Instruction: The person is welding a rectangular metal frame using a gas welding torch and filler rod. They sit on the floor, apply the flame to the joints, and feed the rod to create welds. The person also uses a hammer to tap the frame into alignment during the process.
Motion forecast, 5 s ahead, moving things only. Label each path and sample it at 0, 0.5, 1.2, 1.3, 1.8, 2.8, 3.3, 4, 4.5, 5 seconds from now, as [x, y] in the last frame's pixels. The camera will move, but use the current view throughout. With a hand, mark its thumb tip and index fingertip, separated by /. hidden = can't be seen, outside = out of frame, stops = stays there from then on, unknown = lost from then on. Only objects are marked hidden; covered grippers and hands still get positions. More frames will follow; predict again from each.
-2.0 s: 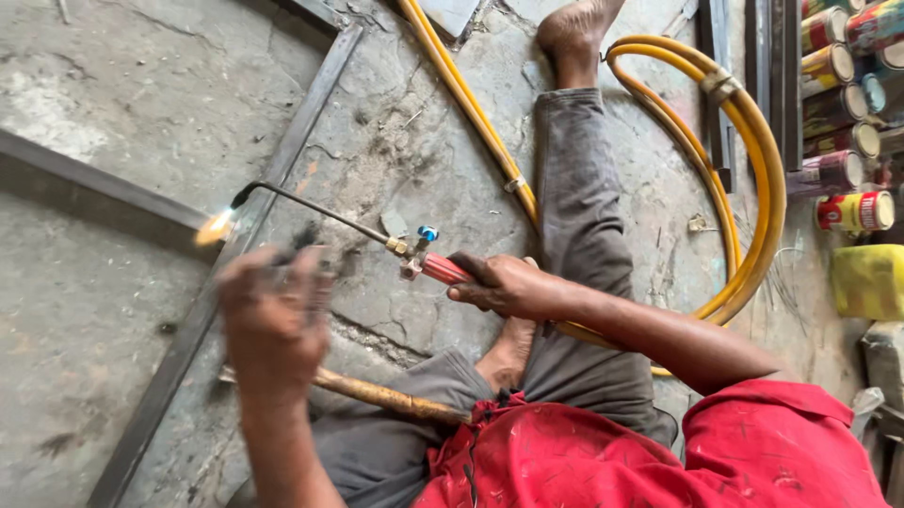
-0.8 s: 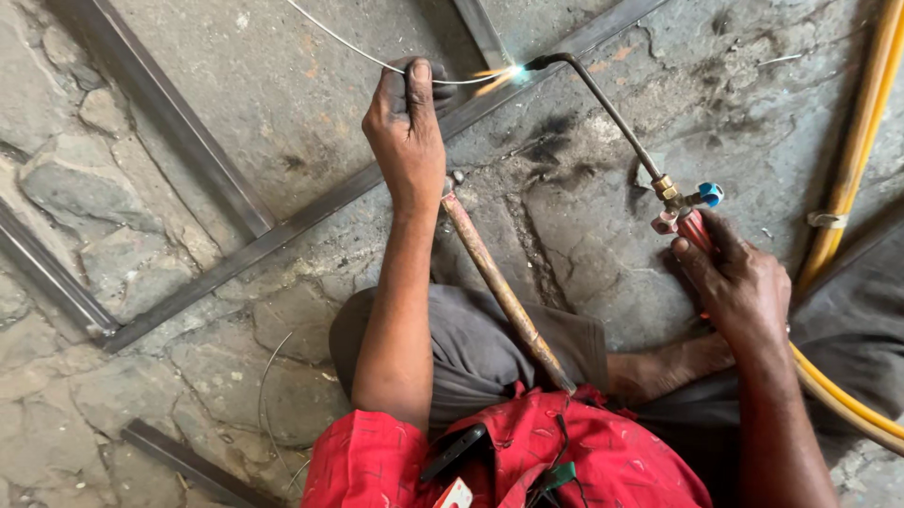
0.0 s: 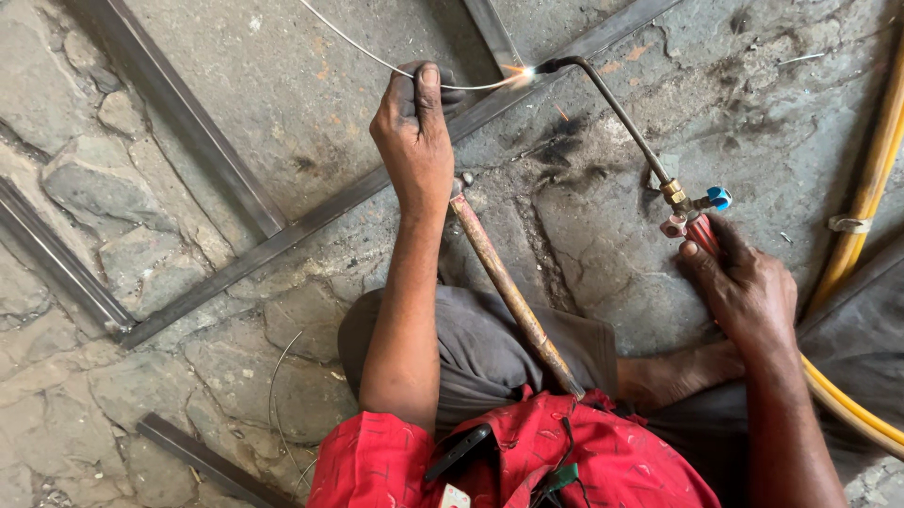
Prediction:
thin filler rod: [400, 72] [399, 71] [403, 72] [403, 72] [402, 73] [403, 73] [402, 73] [414, 75] stops

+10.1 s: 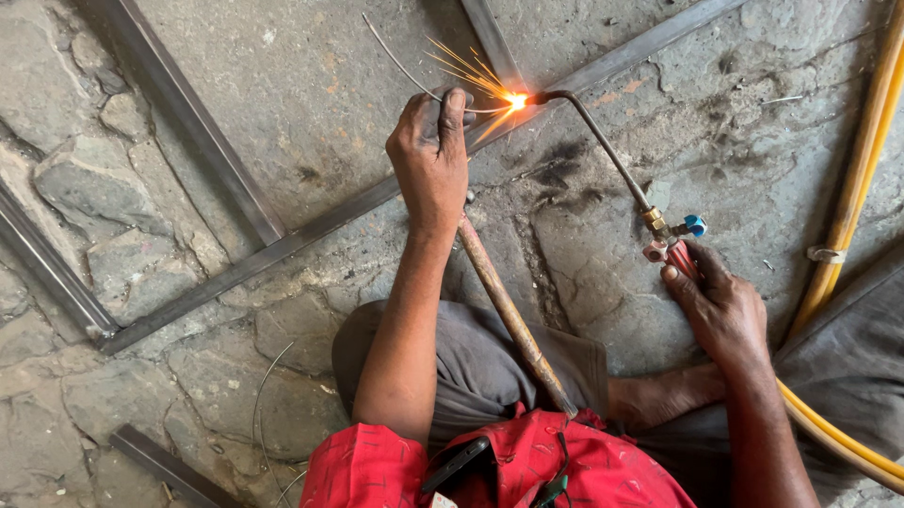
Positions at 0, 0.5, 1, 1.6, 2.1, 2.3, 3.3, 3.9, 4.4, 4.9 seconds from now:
thin filler rod: [429, 95] [427, 93] [428, 93] [429, 93] [424, 93] [424, 92] [424, 93] [422, 94] [432, 110] [657, 257]
left hand: [455, 93]/[461, 94] [455, 93]/[463, 93] [455, 94]/[461, 95] [458, 95]/[464, 97] [456, 95]/[465, 97] [456, 96]/[464, 98] [457, 98]/[463, 99] [456, 97]/[465, 99] [476, 108]/[489, 102] [651, 247]/[708, 233]

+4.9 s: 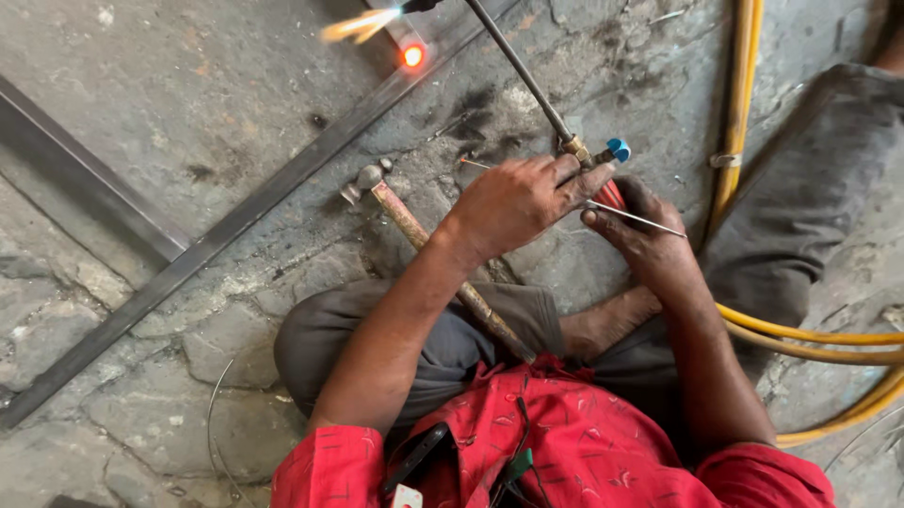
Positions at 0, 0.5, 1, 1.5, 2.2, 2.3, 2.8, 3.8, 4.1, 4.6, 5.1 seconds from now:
gas welding torch: [573, 147] [571, 149] [566, 152] [564, 164] [558, 168] [558, 169] [557, 169] [557, 168] [558, 168] [558, 164] [524, 190]
thin filler rod: [576, 198] [571, 195] [556, 180] [273, 91] [271, 84] [272, 84] [277, 82] [278, 84] [287, 84] [306, 135] hidden
left hand: [569, 189]/[618, 164] [569, 182]/[593, 163] [569, 173]/[574, 139] [314, 63]/[314, 40] [331, 57]/[352, 61] [331, 58]/[351, 60] [333, 57]/[352, 58] [334, 54]/[355, 64] [335, 58]/[350, 56] [324, 57]/[330, 49] [424, 167]/[400, 149]
right hand: [588, 219]/[603, 190] [584, 219]/[587, 202] [581, 220]/[589, 193] [576, 224]/[600, 199] [571, 227]/[592, 200] [572, 227]/[593, 201] [573, 228]/[591, 201] [572, 226]/[593, 201] [573, 227]/[593, 200] [572, 224]/[594, 198] [546, 257]/[554, 222]

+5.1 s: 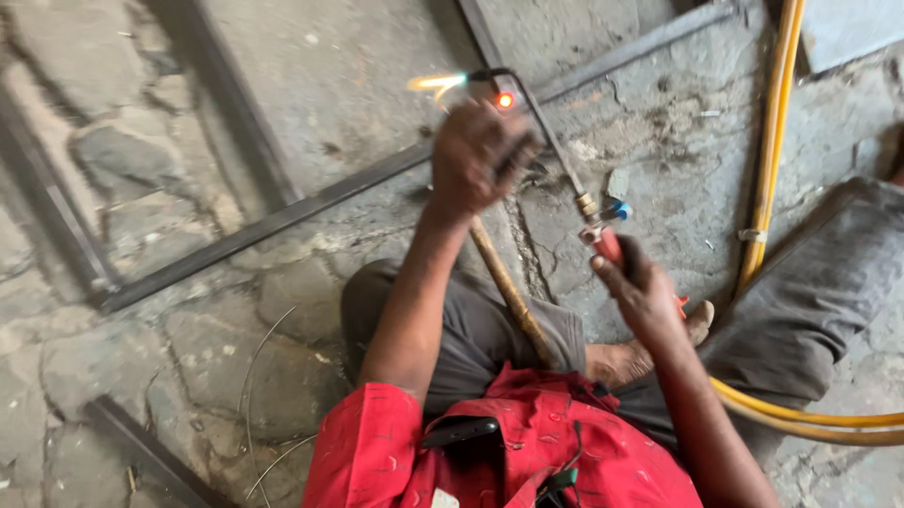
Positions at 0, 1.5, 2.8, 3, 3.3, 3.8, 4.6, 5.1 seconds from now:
gas welding torch: [586, 205] [457, 265] stops
left hand: [535, 136]/[516, 127] [245, 231]/[245, 225] [251, 227]/[251, 220] stops
right hand: [597, 261]/[605, 239] [487, 317]/[493, 268] stops

